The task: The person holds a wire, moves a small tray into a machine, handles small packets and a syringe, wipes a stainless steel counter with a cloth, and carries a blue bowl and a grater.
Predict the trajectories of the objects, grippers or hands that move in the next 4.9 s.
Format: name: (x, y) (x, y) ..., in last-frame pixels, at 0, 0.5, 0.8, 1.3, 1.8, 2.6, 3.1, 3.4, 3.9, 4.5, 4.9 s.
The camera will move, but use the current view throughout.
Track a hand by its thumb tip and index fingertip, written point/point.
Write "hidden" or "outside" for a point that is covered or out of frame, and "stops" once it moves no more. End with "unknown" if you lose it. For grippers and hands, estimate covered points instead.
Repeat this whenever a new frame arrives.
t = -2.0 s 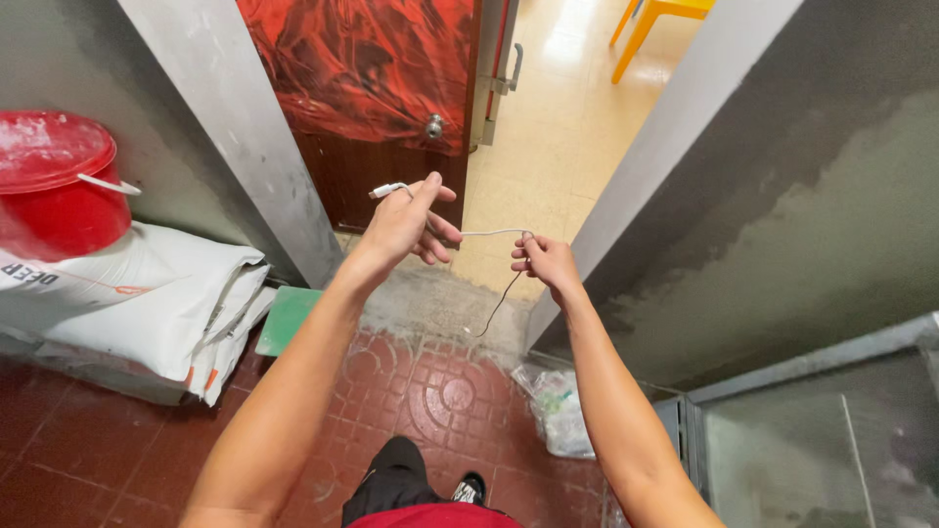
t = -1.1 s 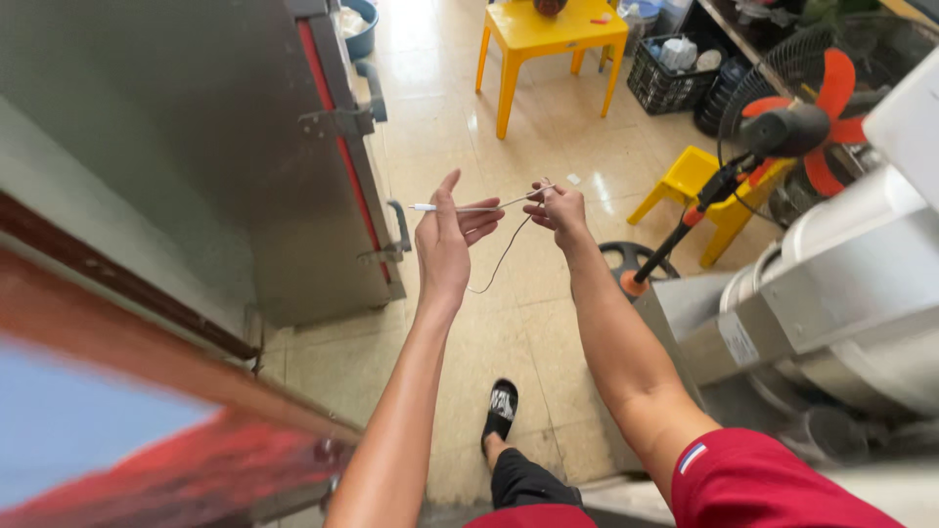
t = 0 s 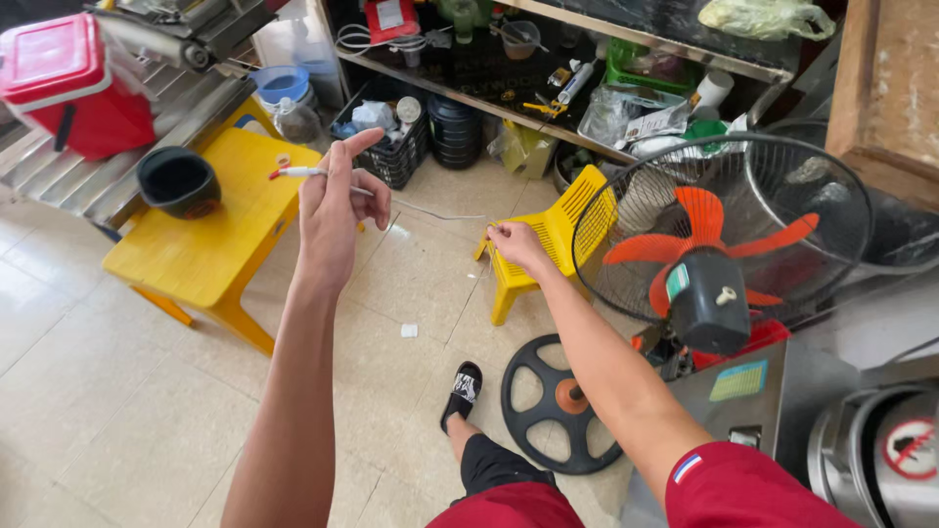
white charging cable: (477, 219) (501, 111) (461, 54) (441, 62) (421, 67) outside outside outside outside outside outside
small yellow plastic chair: (555, 242) (555, 242) (551, 236) (556, 258) (525, 244) (428, 175) stops
left hand: (334, 144)/(377, 134) outside outside outside outside outside outside outside outside outside outside
right hand: (489, 232)/(494, 241) (513, 143)/(518, 138) (586, 165)/(596, 170) (581, 197)/(622, 199) (557, 165)/(575, 181) outside outside outside outside outside outside

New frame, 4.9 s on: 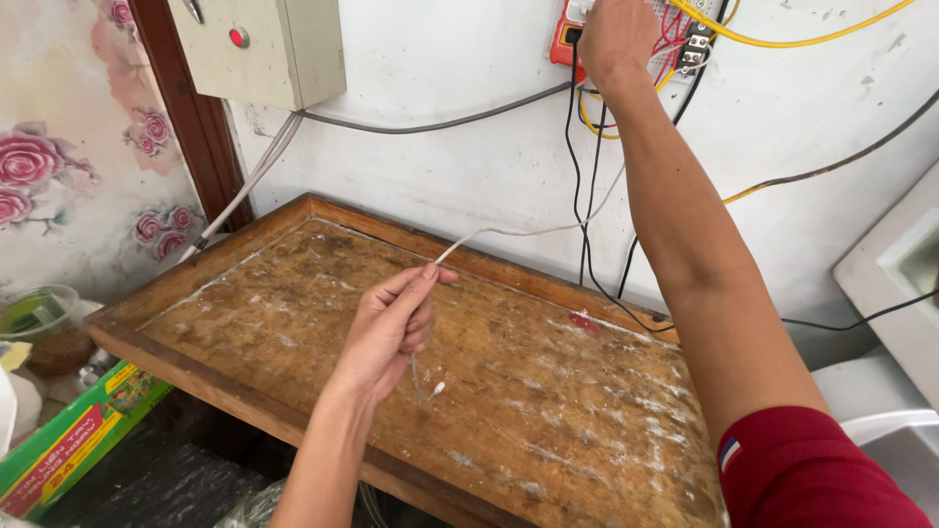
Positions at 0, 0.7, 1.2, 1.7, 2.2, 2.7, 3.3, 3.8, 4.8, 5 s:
white charging cable: (543, 230) (493, 212) (492, 210) (844, 177) (761, 143) (745, 154) (745, 154) hidden hidden hidden
left hand: (431, 274)/(452, 283) (405, 271)/(435, 280) (476, 218)/(502, 200) (609, 304)/(629, 301) (573, 268)/(589, 267) (536, 299)/(550, 298) (435, 304)/(492, 310) outside unknown
right hand: (596, 19)/(602, 27) (590, 23)/(588, 25) (501, 293)/(503, 297) outside (791, 3)/(800, 15) (743, 74)/(772, 94) (628, 96)/(628, 98) outside outside outside

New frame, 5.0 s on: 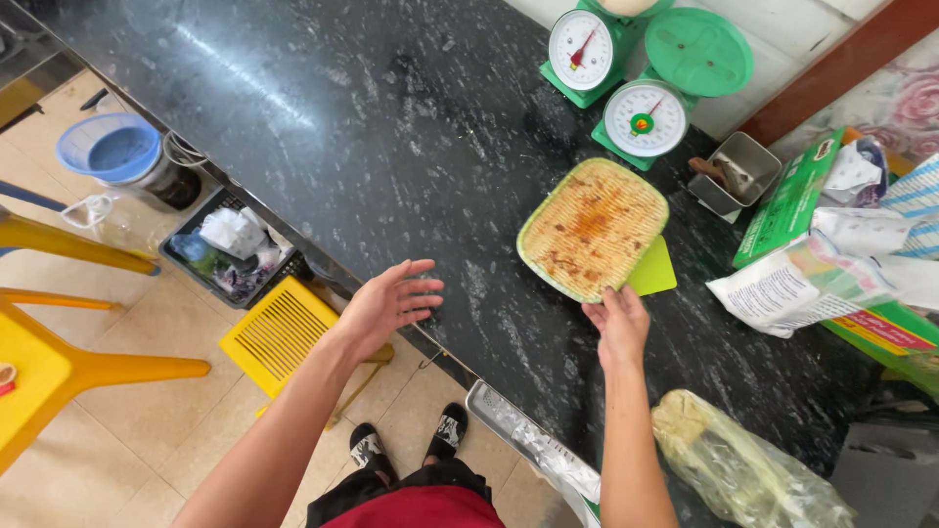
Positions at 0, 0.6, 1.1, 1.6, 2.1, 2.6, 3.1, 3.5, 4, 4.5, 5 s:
woven tray with green rim: (593, 230) (335, 233) outside outside outside hidden outside outside outside outside outside
left hand: (404, 263)/(430, 262) (279, 278)/(322, 262) outside outside outside unknown
right hand: (604, 287)/(602, 278) (413, 263)/(402, 248) (77, 385)/(69, 375) outside outside outside outside outside outside outside outside

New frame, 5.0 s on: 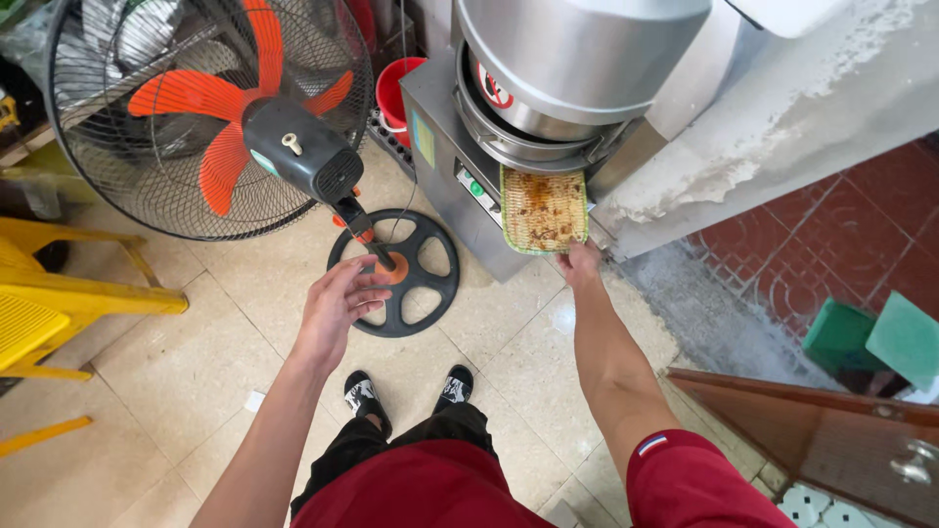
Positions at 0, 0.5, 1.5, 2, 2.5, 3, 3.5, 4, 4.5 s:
woven tray with green rim: (544, 205) (544, 209) (539, 197) (497, 194) (497, 194) hidden hidden hidden hidden
left hand: (353, 264)/(376, 260) (356, 288)/(378, 283) (345, 260)/(371, 256) (60, 324)/(89, 282) outside outside outside outside outside
right hand: (568, 232)/(571, 224) (585, 220)/(593, 206) (585, 234)/(595, 233) (282, 257)/(284, 251) outside outside outside outside outside

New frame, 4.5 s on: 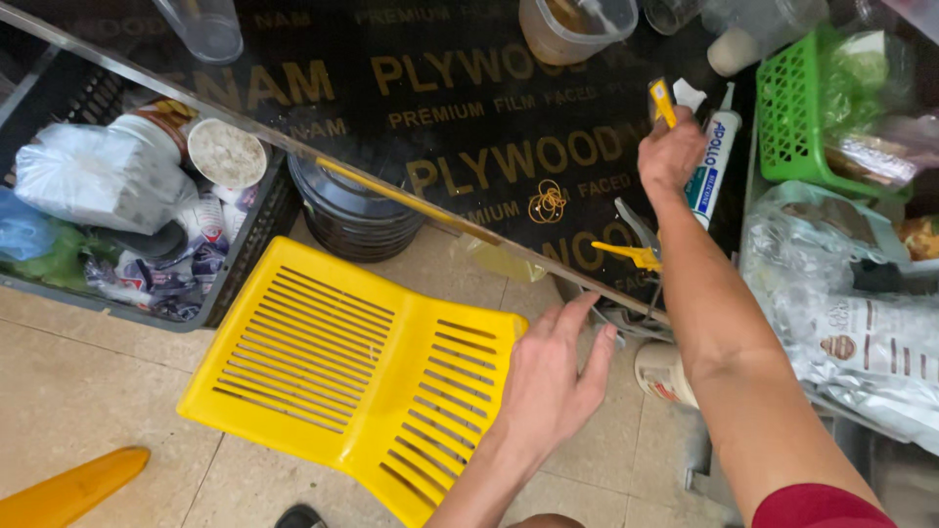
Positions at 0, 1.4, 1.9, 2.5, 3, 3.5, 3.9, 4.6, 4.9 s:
yellow and silver packet: (663, 103) (254, 453) hidden hidden hidden hidden hidden hidden hidden
clear plastic container with sauce and chopsticks: (575, 23) (537, 43) (305, 174) hidden hidden outside outside stops
left hand: (612, 334)/(593, 293) (277, 403)/(276, 358) outside unknown
right hand: (659, 123)/(673, 118) (518, 101)/(533, 98) (347, 284)/(373, 268) unknown

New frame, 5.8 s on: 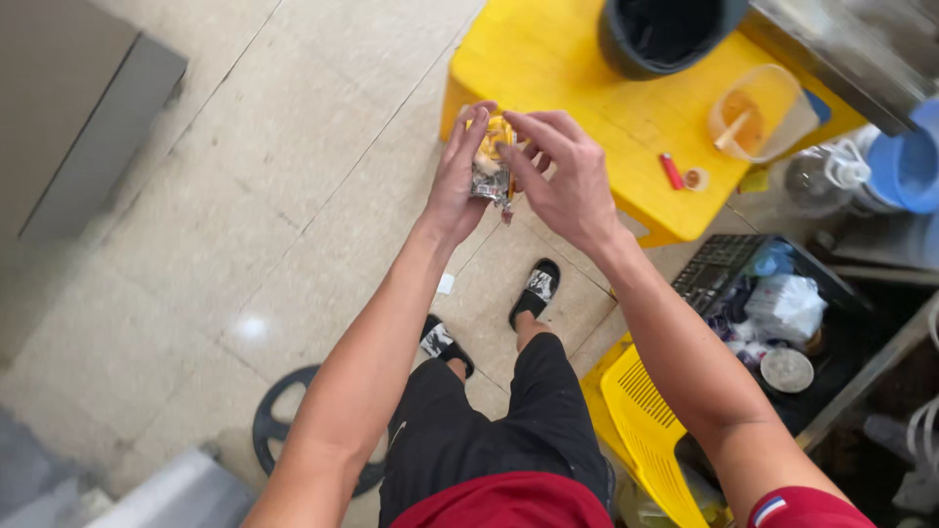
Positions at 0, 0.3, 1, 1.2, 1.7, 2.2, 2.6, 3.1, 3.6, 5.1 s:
yellow and silver packet: (491, 157) (352, 200) (347, 227) (343, 229) (331, 187) (271, 34) outside outside outside outside
white paper scrap: (446, 283) (446, 283) (441, 287) (433, 281) (318, 141) (227, 7) outside outside outside outside
left hand: (474, 116)/(493, 106) (328, 175)/(337, 155) (333, 215)/(335, 203) (329, 217)/(331, 207) (305, 162)/(309, 154) outside outside outside outside outside
right hand: (513, 147)/(513, 118) (435, 182)/(433, 183) (449, 291)/(445, 271) (439, 278)/(436, 274) (337, 137)/(339, 133) outside outside outside outside outside

